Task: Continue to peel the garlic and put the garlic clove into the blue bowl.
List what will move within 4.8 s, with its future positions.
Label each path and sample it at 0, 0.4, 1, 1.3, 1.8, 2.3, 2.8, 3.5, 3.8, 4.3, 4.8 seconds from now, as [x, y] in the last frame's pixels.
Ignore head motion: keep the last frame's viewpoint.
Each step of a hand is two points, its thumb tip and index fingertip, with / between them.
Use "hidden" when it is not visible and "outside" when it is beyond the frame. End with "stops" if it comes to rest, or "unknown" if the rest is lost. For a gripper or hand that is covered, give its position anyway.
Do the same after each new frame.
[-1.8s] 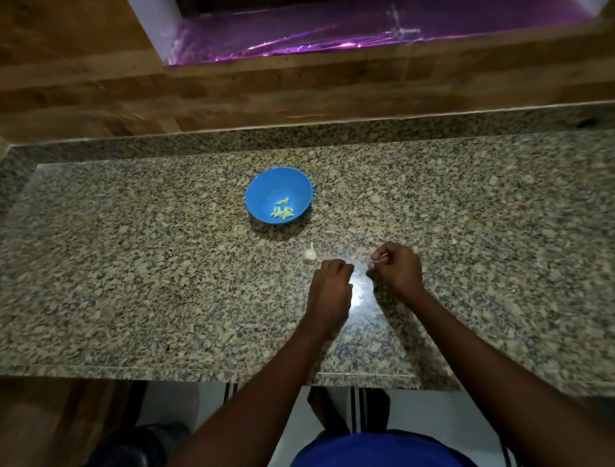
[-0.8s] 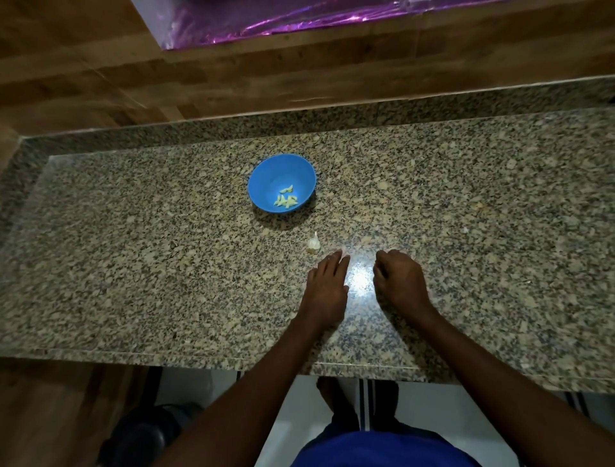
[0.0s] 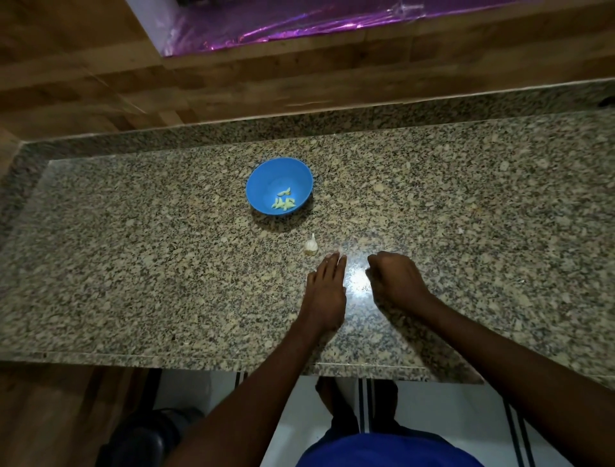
left hand: [343, 284]/[341, 255] [362, 263]/[366, 259] [363, 254]/[366, 250] [362, 256]/[366, 250] [362, 255]/[361, 258] [364, 259]/[364, 272] [369, 268]/[365, 277] [362, 273]/[362, 265] [358, 269]/[361, 266] [363, 267]/[362, 266] [368, 272]/[368, 266]
right hand: [372, 274]/[381, 278] [377, 267]/[377, 267] [376, 252]/[379, 265] [374, 252]/[376, 264] [378, 260]/[374, 271] [370, 265]/[377, 275] [373, 267]/[373, 267] [373, 270]/[373, 266] [377, 268]/[377, 268] [371, 272]/[374, 276] [372, 269]/[376, 279]

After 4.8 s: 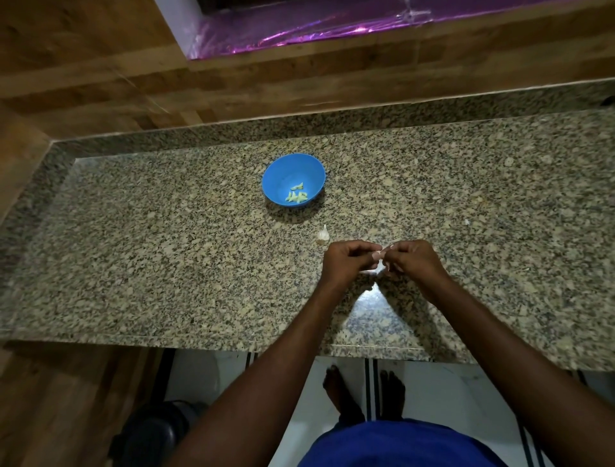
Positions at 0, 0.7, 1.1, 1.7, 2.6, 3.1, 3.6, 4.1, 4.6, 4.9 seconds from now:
small garlic clove: [381, 254] [380, 252] [382, 249] [380, 250] [391, 248] [390, 246] [395, 260] [397, 256] [406, 254] [407, 250]
left hand: [378, 257]/[378, 251] [376, 256]/[373, 250] [378, 251]/[378, 243] [375, 250]/[380, 246] [383, 251]/[384, 244] [382, 248]/[383, 237] [373, 266]/[381, 262] [372, 257]/[379, 254] [398, 250]/[399, 251] [399, 250]/[400, 252]
right hand: [382, 255]/[386, 264] [383, 252]/[384, 257] [386, 250]/[386, 254] [398, 258]/[386, 255] [393, 252]/[391, 254] [392, 249]/[389, 251] [404, 262]/[396, 257] [404, 258]/[402, 264] [408, 254]/[408, 259] [410, 252]/[411, 256]

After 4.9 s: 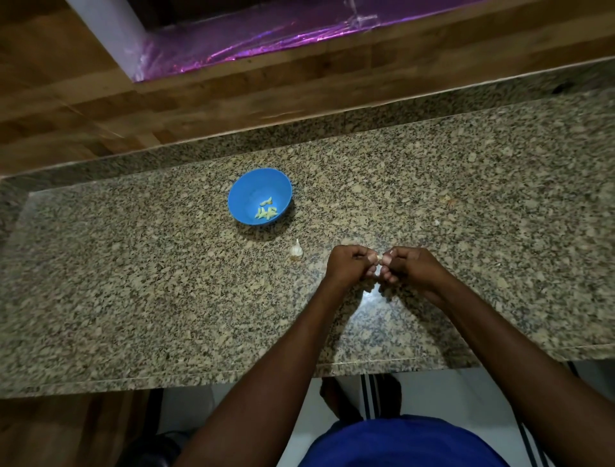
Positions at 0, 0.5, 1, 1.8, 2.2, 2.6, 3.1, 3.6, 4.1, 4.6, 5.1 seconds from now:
small garlic clove: [380, 259] [380, 261] [378, 263] [380, 261] [384, 263] [392, 266] [393, 270] [389, 277] [387, 279] [385, 280] [383, 282]
left hand: [372, 259]/[373, 262] [374, 260]/[376, 259] [373, 267]/[376, 268] [381, 263]/[381, 258] [381, 268]/[382, 258] [387, 268]/[387, 264] [380, 265]/[384, 260] [370, 274]/[381, 268] [371, 271]/[377, 267] [368, 275]/[375, 276] [381, 282]/[379, 281]
right hand: [382, 261]/[383, 265] [382, 264]/[382, 270] [383, 261]/[386, 268] [381, 265]/[380, 268] [388, 267]/[388, 270] [392, 268]/[395, 270] [394, 268]/[398, 275] [389, 277]/[404, 280] [396, 274]/[405, 278] [394, 274]/[394, 278] [385, 287]/[384, 288]

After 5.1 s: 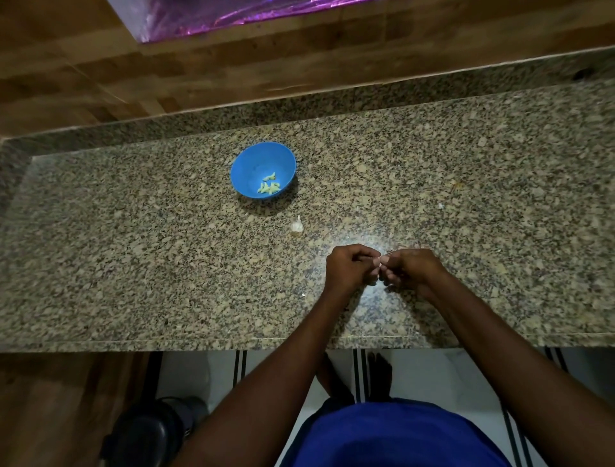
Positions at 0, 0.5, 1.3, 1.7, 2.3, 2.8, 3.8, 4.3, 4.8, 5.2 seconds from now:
small garlic clove: [381, 261] [379, 252] [375, 246] [371, 248] [373, 254] [374, 252] [378, 268] [394, 262] [409, 256] [421, 251]
left hand: [379, 261]/[378, 260] [374, 257]/[375, 254] [371, 245]/[370, 248] [365, 249]/[367, 257] [369, 250]/[365, 258] [371, 249]/[368, 263] [360, 272]/[351, 262] [348, 251]/[348, 251] [328, 240]/[335, 233] [379, 282]/[391, 265]
right hand: [383, 266]/[382, 267] [383, 256]/[377, 261] [375, 247]/[381, 250] [371, 249]/[380, 253] [378, 258]/[370, 259] [376, 250]/[379, 259] [385, 266]/[381, 269] [382, 271]/[380, 273] [385, 280]/[382, 280] [423, 256]/[413, 254]

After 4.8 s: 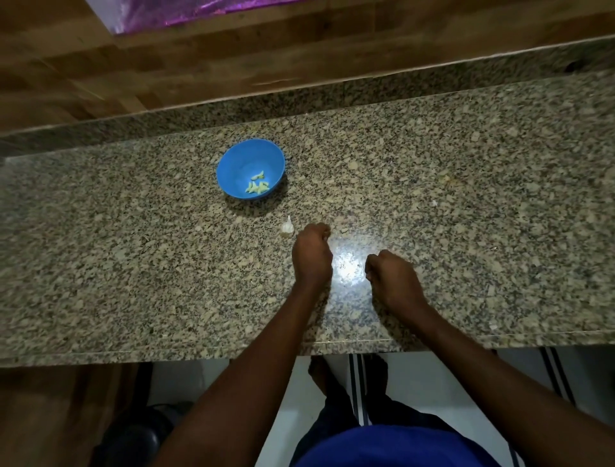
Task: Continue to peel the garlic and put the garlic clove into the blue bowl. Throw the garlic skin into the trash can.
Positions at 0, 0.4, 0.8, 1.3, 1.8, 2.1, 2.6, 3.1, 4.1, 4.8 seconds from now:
small garlic clove: [403, 255] [416, 250] [449, 241] [421, 260] [412, 266] [409, 275] [304, 302] outside hidden hidden
bits of garlic skin: hidden hidden hidden [373, 263] [337, 280] [314, 292] [274, 312] outside outside hidden
left hand: [320, 241]/[327, 233] [373, 283]/[386, 265] [437, 223]/[438, 199] [348, 255]/[347, 245] [387, 277]/[380, 253] [374, 288]/[376, 291] [275, 310]/[275, 306] outside outside [121, 465]/[130, 462]
right hand: [379, 281]/[376, 281] [417, 255]/[408, 253] [456, 239]/[449, 242] [428, 260]/[417, 259] [417, 264]/[408, 266] [415, 272]/[406, 275] [306, 304]/[306, 304] outside outside [126, 464]/[140, 445]

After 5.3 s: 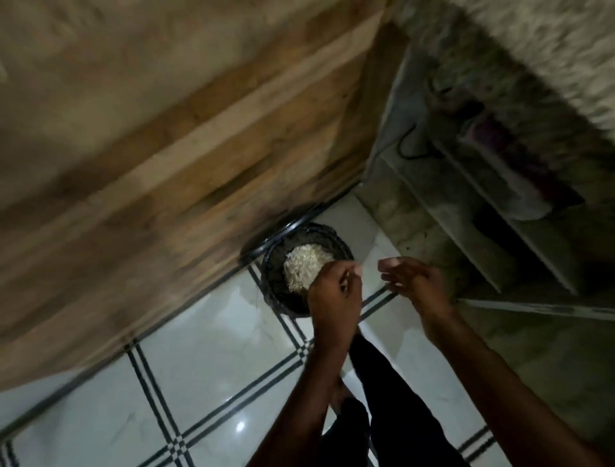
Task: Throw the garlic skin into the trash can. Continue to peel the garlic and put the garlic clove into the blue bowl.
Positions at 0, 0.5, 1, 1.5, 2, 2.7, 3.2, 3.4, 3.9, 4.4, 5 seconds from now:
left hand: [353, 270]/[358, 264] outside outside outside outside outside outside outside outside outside outside
right hand: [389, 265]/[380, 266] outside outside outside outside outside outside outside outside outside outside

